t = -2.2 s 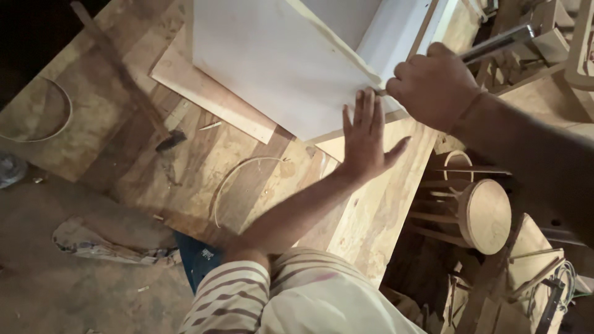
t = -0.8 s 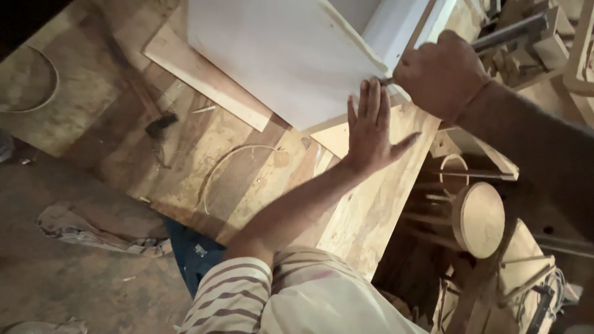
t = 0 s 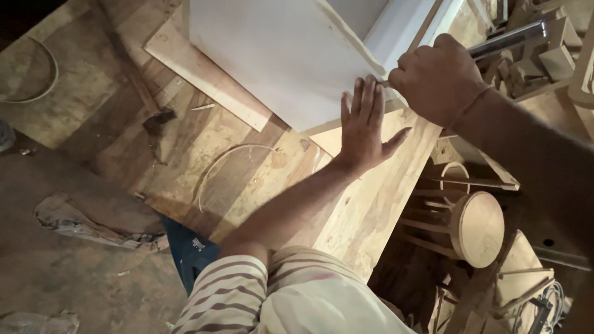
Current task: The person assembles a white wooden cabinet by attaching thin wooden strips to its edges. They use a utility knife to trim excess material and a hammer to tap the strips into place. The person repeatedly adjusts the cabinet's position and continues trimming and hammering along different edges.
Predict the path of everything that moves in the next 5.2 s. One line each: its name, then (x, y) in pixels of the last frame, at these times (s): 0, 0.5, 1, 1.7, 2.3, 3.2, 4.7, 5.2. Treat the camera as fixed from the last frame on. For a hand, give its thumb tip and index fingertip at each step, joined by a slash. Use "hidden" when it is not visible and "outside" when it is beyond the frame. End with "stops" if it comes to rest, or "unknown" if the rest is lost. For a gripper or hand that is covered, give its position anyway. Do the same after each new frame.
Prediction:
metal utility knife: (469, 54) (468, 52) (467, 53) (479, 67) (482, 69) (367, 248) (461, 44) (471, 50)
small folded piece of sandpaper: outside outside outside outside outside (404, 85) (331, 10) (331, 10)
left hand: (406, 130)/(377, 87) (406, 129)/(375, 86) (409, 129)/(377, 86) (418, 140)/(387, 95) (415, 144)/(386, 98) (395, 97)/(394, 75) (398, 126)/(375, 80) (403, 131)/(381, 82)
right hand: (407, 85)/(408, 82) (405, 83)/(404, 81) (408, 85)/(407, 82) (410, 94)/(415, 91) (415, 93)/(416, 92) (362, 243)/(362, 241) (400, 75)/(403, 73) (408, 82)/(410, 77)

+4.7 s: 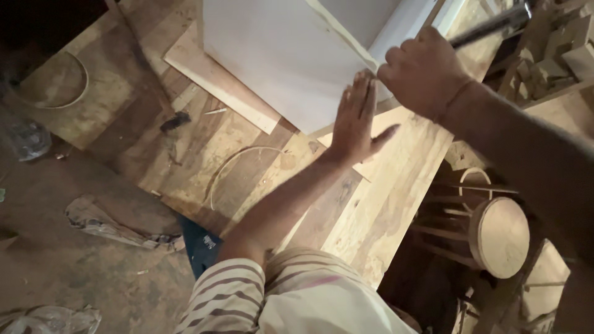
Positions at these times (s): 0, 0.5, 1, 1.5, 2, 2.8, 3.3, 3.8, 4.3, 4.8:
metal utility knife: (455, 43) (465, 48) (457, 39) (473, 57) (467, 51) (476, 58) (468, 50) (475, 63) (472, 58) (477, 67)
left hand: (398, 125)/(373, 81) (404, 130)/(379, 82) (396, 122)/(370, 78) (405, 136)/(383, 89) (406, 128)/(380, 83) (414, 140)/(387, 90) (403, 131)/(379, 85) (413, 139)/(387, 95) (413, 137)/(386, 94) (392, 134)/(371, 95)
right hand: (396, 74)/(399, 73) (404, 81)/(407, 77) (397, 73)/(396, 71) (408, 83)/(407, 81) (408, 81)/(407, 76) (414, 88)/(413, 83) (407, 81)/(406, 80) (414, 94)/(414, 90) (413, 92)/(411, 86) (418, 102)/(417, 95)

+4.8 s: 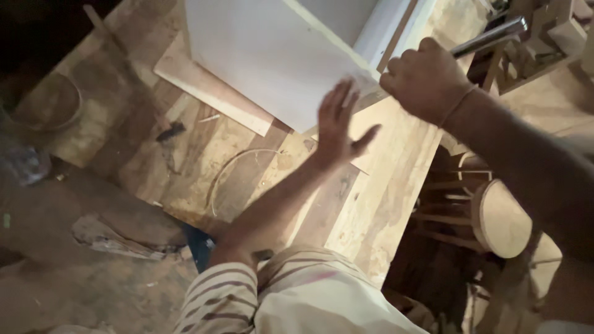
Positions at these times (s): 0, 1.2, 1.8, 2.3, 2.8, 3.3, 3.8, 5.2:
metal utility knife: (455, 52) (341, 253) (309, 247) (282, 257) (290, 257) (319, 256) (329, 240) (257, 235)
small folded piece of sandpaper: hidden (337, 45) outside outside (354, 58) (380, 78) (372, 73) hidden
left hand: (380, 125)/(355, 88) (341, 62)/(344, 42) outside outside (351, 75)/(355, 60) (381, 92)/(383, 78) (375, 91)/(376, 74) (207, 1)/outside
right hand: (402, 91)/(400, 85) (331, 247)/(332, 242) (294, 233)/(296, 230) (267, 238)/(269, 235) (276, 238)/(277, 235) (304, 241)/(303, 239) (312, 226)/(311, 225) (247, 221)/(253, 220)

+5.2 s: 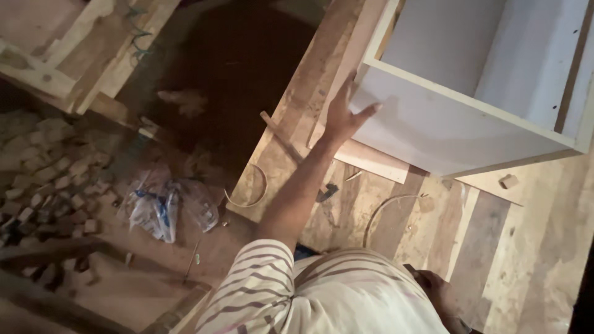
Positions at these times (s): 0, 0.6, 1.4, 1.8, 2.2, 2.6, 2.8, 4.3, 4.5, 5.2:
metal utility knife: (422, 282) (412, 283) (396, 284) (339, 231) (342, 209) (339, 207) (335, 169) (357, 87) (354, 85) (355, 82)
left hand: (379, 107)/(352, 70) (378, 107)/(352, 69) (367, 119)/(348, 84) (311, 147)/(312, 125) (260, 154)/(265, 146) (277, 139)/(282, 131) (293, 121)/(298, 112) (343, 87)/(362, 44) (342, 90)/(361, 48) (345, 90)/(363, 42)
right hand: (410, 270)/(413, 267) (402, 273)/(400, 267) (390, 257)/(388, 260) (347, 212)/(345, 209) (339, 207)/(343, 201) (334, 203)/(343, 196) (333, 166)/(344, 156) (359, 80)/(368, 72) (355, 78)/(364, 71) (358, 75)/(368, 67)

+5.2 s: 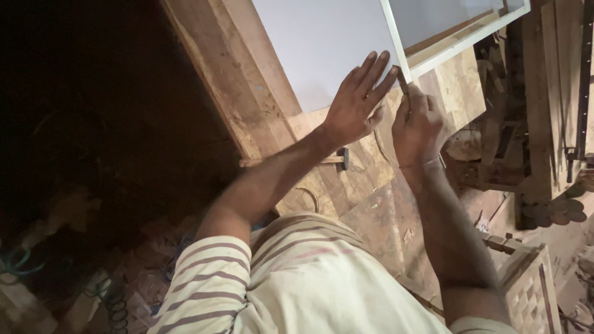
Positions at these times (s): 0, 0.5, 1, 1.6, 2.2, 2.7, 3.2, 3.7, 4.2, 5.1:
metal utility knife: (413, 107) (407, 108) (408, 107) (411, 108) (389, 119) (374, 193) (360, 201) (362, 208) (411, 184) (428, 124)
small folded piece of sandpaper: hidden hidden hidden hidden hidden hidden hidden hidden (339, 117) (370, 63)
left hand: (380, 107)/(396, 66) (377, 110)/(392, 69) (377, 110)/(392, 70) (383, 110)/(397, 70) (362, 122)/(371, 83) (400, 122)/(403, 83) (395, 124)/(391, 85) (368, 136)/(362, 108) (365, 114)/(364, 101) (400, 79)/(376, 68)
right hand: (407, 97)/(411, 84) (404, 99)/(407, 87) (403, 99)/(405, 86) (407, 99)/(411, 88) (386, 115)/(387, 104) (372, 195)/(371, 193) (359, 204)/(358, 198) (359, 208)/(360, 201) (404, 175)/(406, 169) (411, 100)/(414, 99)

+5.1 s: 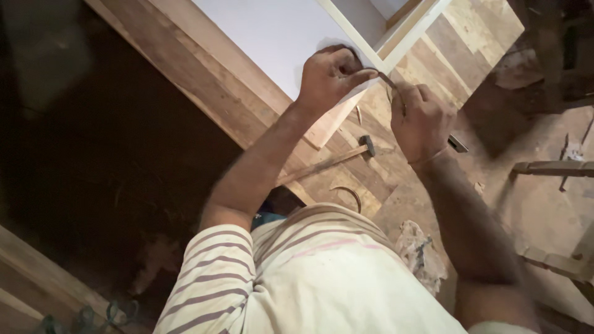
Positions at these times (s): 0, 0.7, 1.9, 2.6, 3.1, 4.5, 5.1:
metal utility knife: (420, 109) (414, 108) (411, 109) (409, 109) (406, 107) (387, 125) (379, 201)
small folded piece of sandpaper: (342, 71) (338, 75) (337, 73) (336, 73) (334, 72) (322, 77) (342, 82)
left hand: (375, 75)/(349, 73) (372, 74)/(349, 73) (370, 74)/(346, 72) (368, 74)/(346, 71) (368, 74)/(345, 73) (352, 77)/(336, 67) (372, 90)/(347, 84)
right hand: (395, 91)/(397, 89) (391, 91)/(394, 88) (388, 92)/(391, 88) (388, 94)/(390, 86) (386, 91)/(390, 87) (371, 114)/(373, 110) (373, 196)/(376, 193)

